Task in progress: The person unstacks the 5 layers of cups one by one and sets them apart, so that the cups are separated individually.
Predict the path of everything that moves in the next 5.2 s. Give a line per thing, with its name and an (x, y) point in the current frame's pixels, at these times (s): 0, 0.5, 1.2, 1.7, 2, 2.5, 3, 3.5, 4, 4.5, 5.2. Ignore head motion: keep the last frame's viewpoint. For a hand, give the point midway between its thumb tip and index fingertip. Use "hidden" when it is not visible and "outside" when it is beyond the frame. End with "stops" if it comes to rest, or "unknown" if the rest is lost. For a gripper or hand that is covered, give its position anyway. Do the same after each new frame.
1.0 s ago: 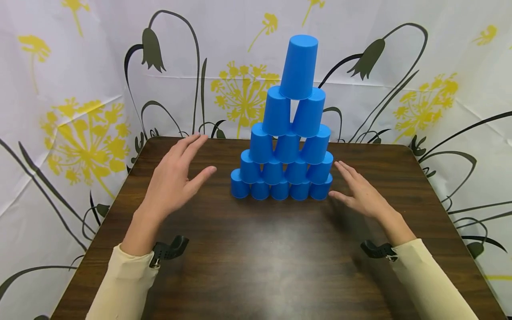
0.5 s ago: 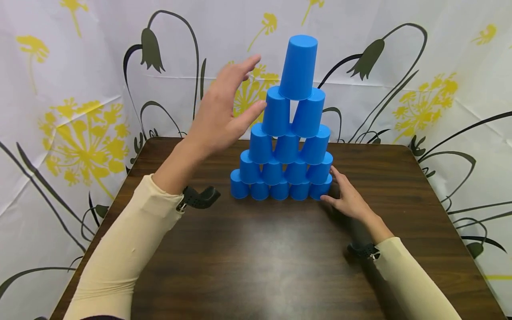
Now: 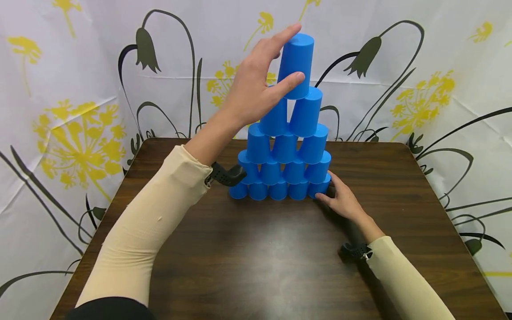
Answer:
blue plastic cup: (296, 66) (296, 67) (282, 54) (175, 104) (153, 155) (131, 180) (130, 181) (131, 181) (131, 181) stops
left hand: (288, 55) (291, 59) (273, 50) (165, 96) (143, 145) (120, 172) (119, 174) (119, 175) (113, 170) (162, 122) (260, 101)

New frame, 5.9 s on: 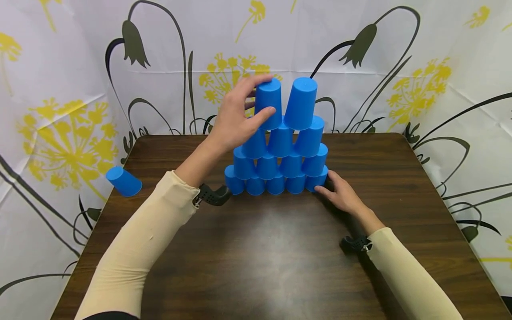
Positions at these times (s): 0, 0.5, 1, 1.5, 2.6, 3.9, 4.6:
blue plastic cup: (268, 104) (248, 95) (178, 127) (149, 172) (144, 182) stops
left hand: (264, 94) (238, 86) (163, 117) (139, 162) (133, 173) (145, 152) (243, 108)

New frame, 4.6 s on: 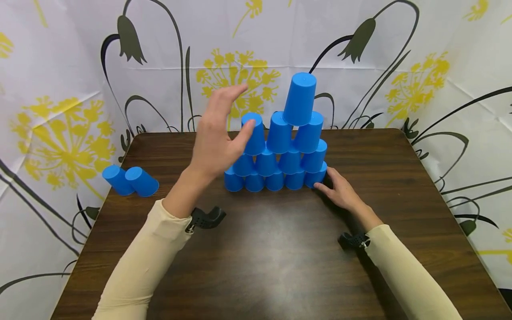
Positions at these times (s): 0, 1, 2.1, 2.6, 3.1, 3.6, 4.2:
blue plastic cup: (300, 99) (301, 99) (159, 153) (163, 176) stops
left hand: (241, 105) (294, 93) (150, 148) (154, 171) (155, 174) stops

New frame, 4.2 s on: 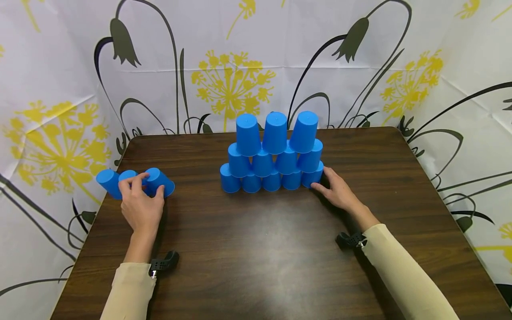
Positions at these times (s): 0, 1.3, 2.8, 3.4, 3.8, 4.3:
blue plastic cup: (248, 134) (249, 135) (183, 165) (183, 181) stops
left hand: (147, 178) (240, 129) (173, 158) (174, 175) stops

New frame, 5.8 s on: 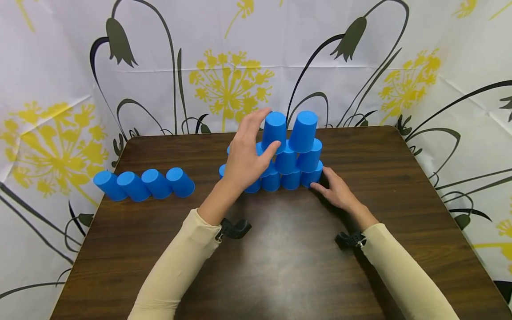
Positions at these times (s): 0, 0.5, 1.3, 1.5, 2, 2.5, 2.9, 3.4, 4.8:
blue plastic cup: (274, 132) (274, 132) (214, 137) (180, 159) (96, 197) (100, 205) (102, 205) stops
left hand: (265, 126) (268, 126) (204, 134) (168, 152) (84, 186) (86, 196) (88, 197) (86, 198) (242, 150)

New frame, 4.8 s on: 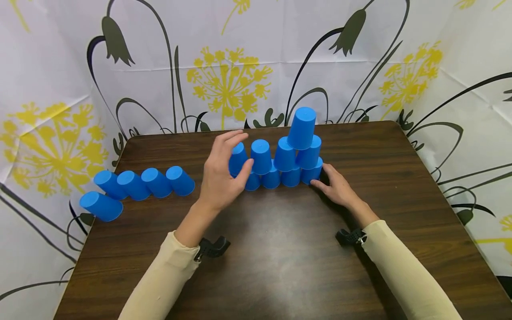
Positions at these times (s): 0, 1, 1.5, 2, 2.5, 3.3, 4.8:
blue plastic cup: (302, 128) (302, 128) (298, 126) (244, 143) (129, 190) (126, 206) (126, 206)
left hand: (239, 148) (297, 124) (292, 121) (233, 142) (119, 184) (113, 199) (198, 165)

